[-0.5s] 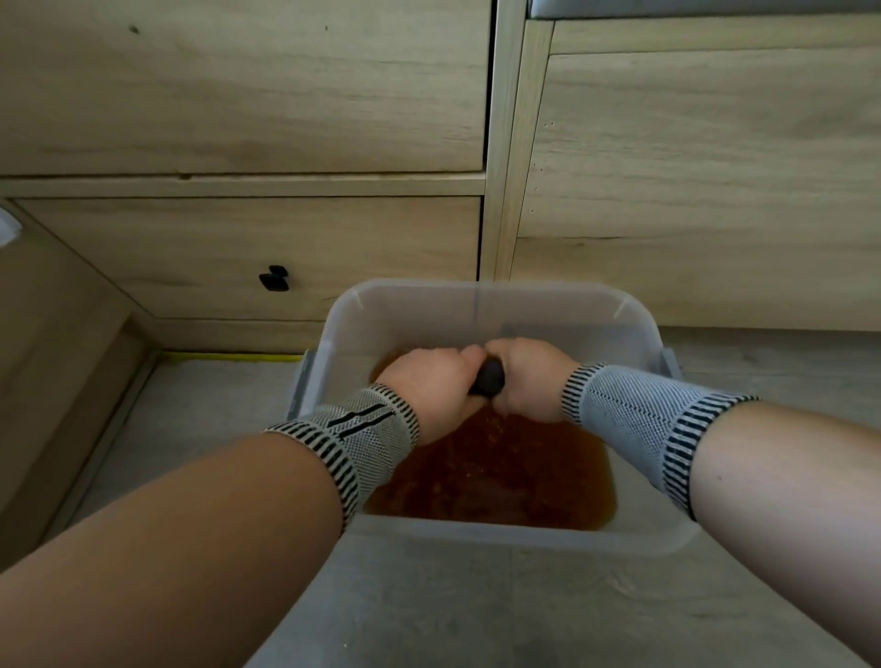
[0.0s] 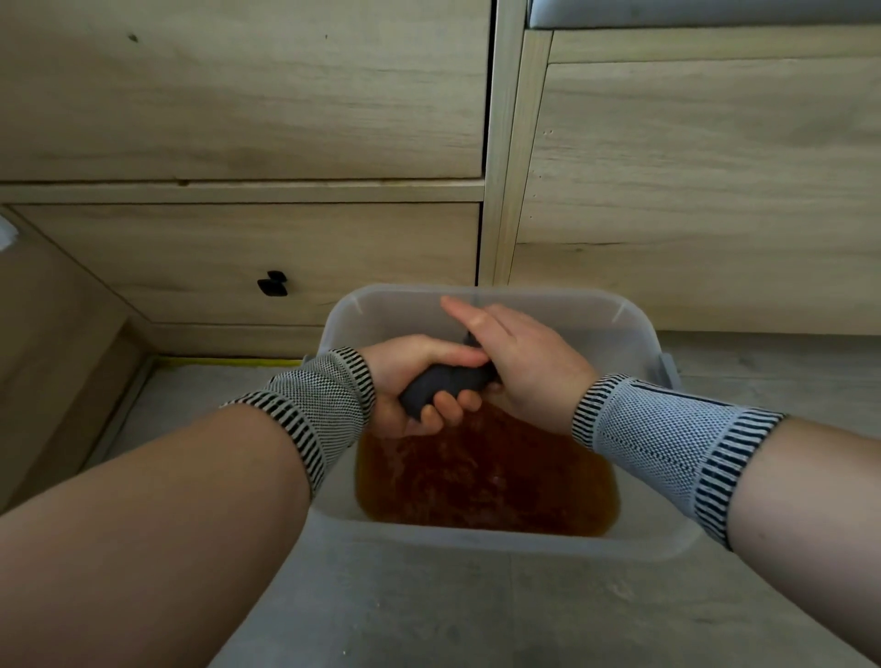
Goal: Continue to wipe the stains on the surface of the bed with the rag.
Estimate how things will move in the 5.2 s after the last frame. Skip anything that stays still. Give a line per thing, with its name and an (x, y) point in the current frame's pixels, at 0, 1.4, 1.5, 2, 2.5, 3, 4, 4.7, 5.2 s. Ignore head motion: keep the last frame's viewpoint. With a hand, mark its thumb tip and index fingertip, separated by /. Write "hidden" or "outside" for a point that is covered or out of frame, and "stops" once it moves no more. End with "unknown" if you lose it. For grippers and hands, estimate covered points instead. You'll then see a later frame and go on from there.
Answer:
dark gray cleaning rag: (452, 380) (486, 372) (485, 371) (481, 327) (463, 321) (458, 304) (538, 283) (657, 397) (664, 393)
left hand: (491, 359)/(496, 395) (480, 378)/(476, 352) (482, 378)/(476, 350) (485, 364)/(454, 335) (409, 302)/(419, 306) (437, 243)/(476, 250) (486, 266)/(485, 260) (591, 354)/(568, 366) (630, 333)/(598, 361)
right hand: (487, 385)/(445, 298) (488, 392)/(496, 387) (483, 399)/(490, 390) (505, 337)/(504, 297) (550, 297)/(546, 286) (458, 278)/(465, 287) (598, 188)/(588, 193) (764, 376)/(775, 366) (690, 364)/(669, 393)

